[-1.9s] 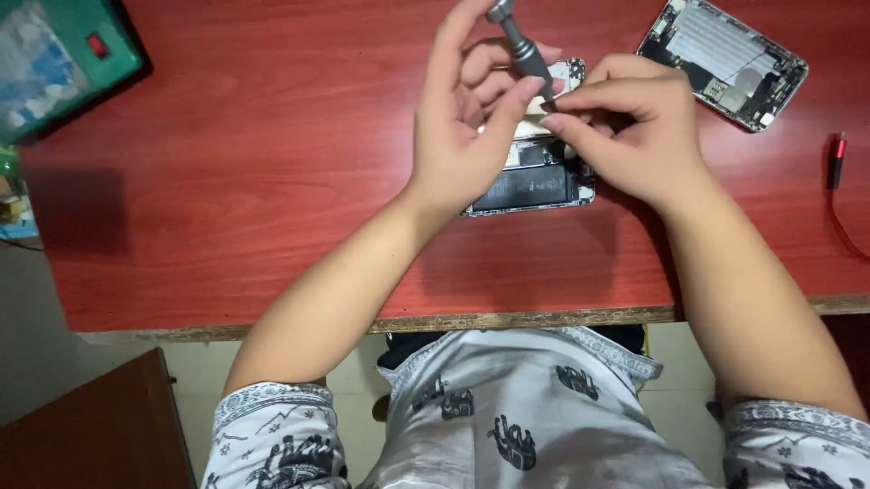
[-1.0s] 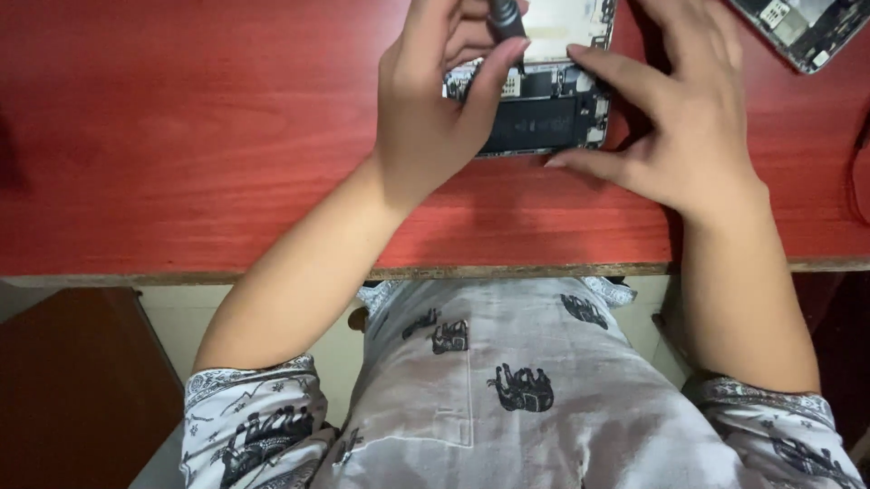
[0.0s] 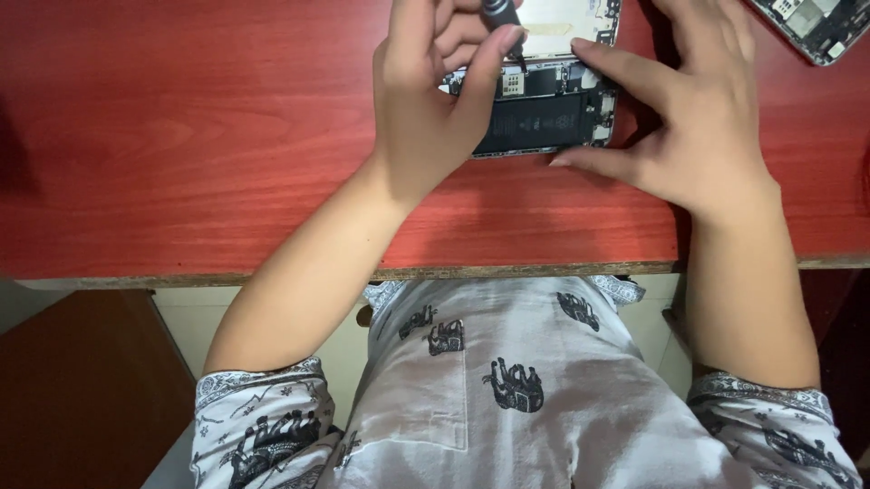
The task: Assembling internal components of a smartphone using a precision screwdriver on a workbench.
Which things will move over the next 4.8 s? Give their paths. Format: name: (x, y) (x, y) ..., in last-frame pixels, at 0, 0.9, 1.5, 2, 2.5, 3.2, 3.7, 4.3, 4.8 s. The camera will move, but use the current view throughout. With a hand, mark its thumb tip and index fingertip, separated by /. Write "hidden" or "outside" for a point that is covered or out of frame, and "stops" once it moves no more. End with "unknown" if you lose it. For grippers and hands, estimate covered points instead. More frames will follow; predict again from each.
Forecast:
grey precision screwdriver: (502, 16) (506, 25) (547, 46) (583, 1) outside (558, 9) (565, 20) stops
left hand: (511, 35)/(486, 2) (506, 50)/outside (554, 86)/outside (586, 32)/outside (560, 27)/outside (559, 36)/outside (556, 46)/outside (514, 96)/(636, 54) (562, 46)/outside
right hand: (552, 156)/(583, 42) (553, 167)/(591, 38) (570, 91)/(577, 89) (727, 27)/(716, 50) (623, 59)/(635, 70) (623, 61)/(635, 72) (625, 60)/(634, 70) (625, 64)/(637, 65) (624, 66)/(635, 73)

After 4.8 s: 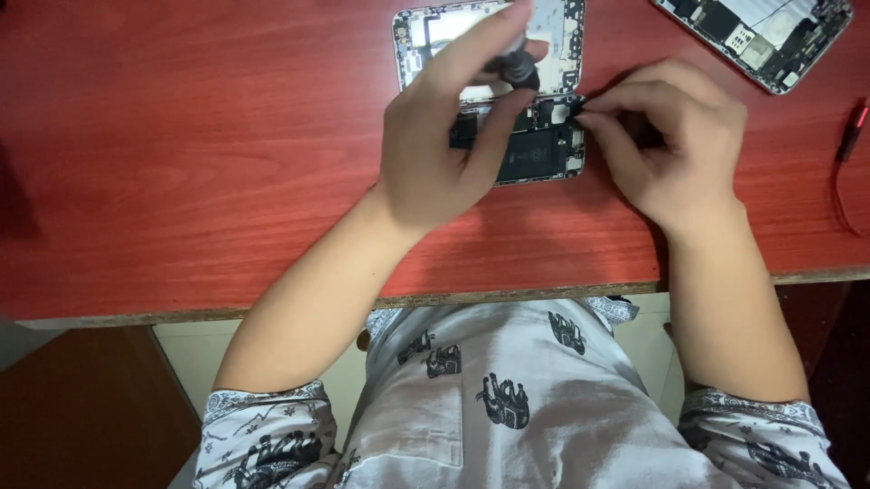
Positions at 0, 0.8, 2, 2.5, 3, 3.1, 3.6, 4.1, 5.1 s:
grey precision screwdriver: (518, 68) (535, 91) (564, 138) (589, 122) (541, 83) (551, 88) (543, 90) (581, 98) (622, 156)
left hand: (519, 90)/(517, 18) (549, 108)/(542, 47) (524, 162)/(613, 157) (552, 112)/(612, 90) (545, 111)/(547, 35) (553, 113)/(559, 42) (547, 117)/(548, 51) (578, 118)/(598, 52) (540, 144)/(646, 143)
right hand: (583, 101)/(593, 108) (601, 98)/(602, 110) (594, 109)/(594, 117) (602, 107)/(595, 106) (578, 117)/(578, 120) (570, 125)/(577, 126) (648, 74)/(632, 95) (610, 91)/(624, 109) (599, 101)/(601, 112)

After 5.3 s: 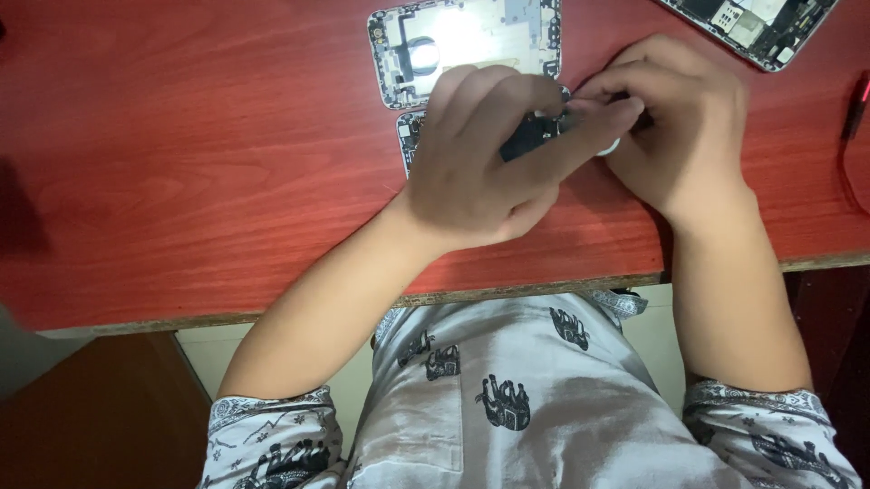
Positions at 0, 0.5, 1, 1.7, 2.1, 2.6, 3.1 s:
grey precision screwdriver: (602, 147) (542, 79) (558, 94) (579, 132) (557, 101) (559, 98) (546, 84)
left hand: (535, 126)/(618, 122) (542, 99)/(541, 31) (562, 110)/(579, 45) (570, 121)/(643, 136) (557, 118)/(576, 56) (558, 116)/(573, 53) (549, 111)/(539, 32)
right hand: (584, 88)/(583, 103) (585, 87)/(586, 99) (584, 92)/(589, 98) (594, 93)/(586, 100) (579, 97)/(587, 97) (582, 97)/(589, 100) (570, 119)/(579, 122)

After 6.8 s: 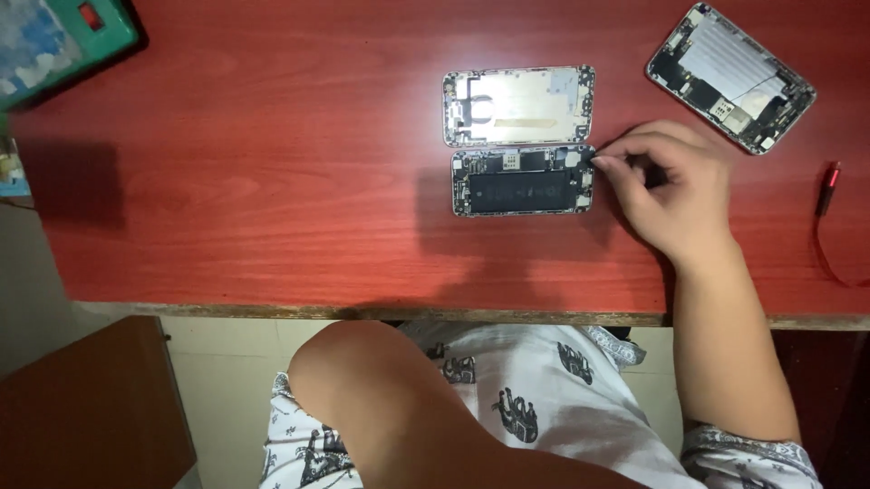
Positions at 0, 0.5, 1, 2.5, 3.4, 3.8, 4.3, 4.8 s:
grey precision screwdriver: hidden hidden hidden (579, 120) (587, 155) (594, 167) (603, 184) (587, 142)
right hand: (599, 152)/(603, 160) (599, 148)/(603, 156) (603, 146)/(608, 149) (601, 142)/(610, 152) (605, 150)/(607, 156) (613, 151)/(601, 153) (598, 152)/(606, 158) (611, 146)/(614, 145)

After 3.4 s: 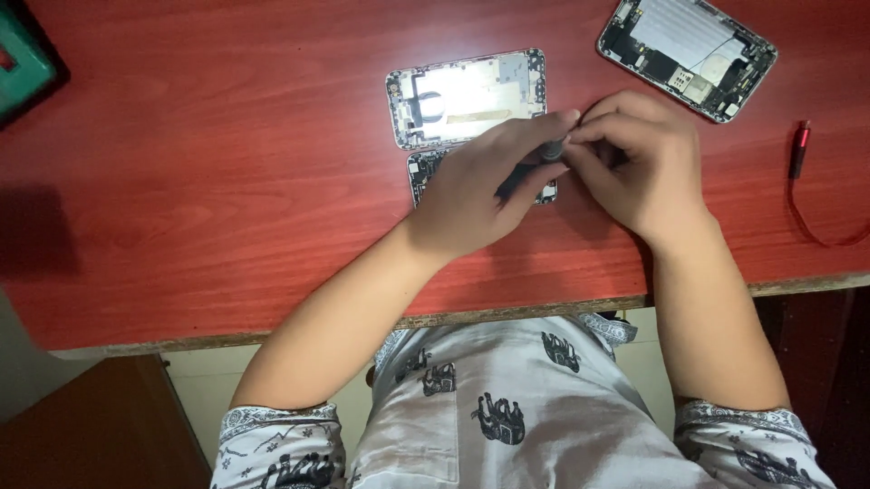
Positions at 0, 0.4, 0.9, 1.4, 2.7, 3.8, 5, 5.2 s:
grey precision screwdriver: (548, 152) (555, 166) (565, 185) (545, 140) (542, 136) hidden (547, 145) (547, 144)
left hand: (556, 171)/(570, 118) (542, 178)/(587, 166) (556, 190)/(612, 204) (545, 159)/(563, 115) (541, 160)/(549, 101) (544, 170)/(592, 159) (548, 161)/(562, 111) (547, 162)/(561, 113)
right hand: (569, 140)/(572, 148) (578, 141)/(565, 145) (562, 144)/(571, 149) (575, 136)/(578, 135) (560, 146)/(568, 150) (585, 149)/(570, 150) (563, 143)/(569, 150) (562, 143)/(569, 150)

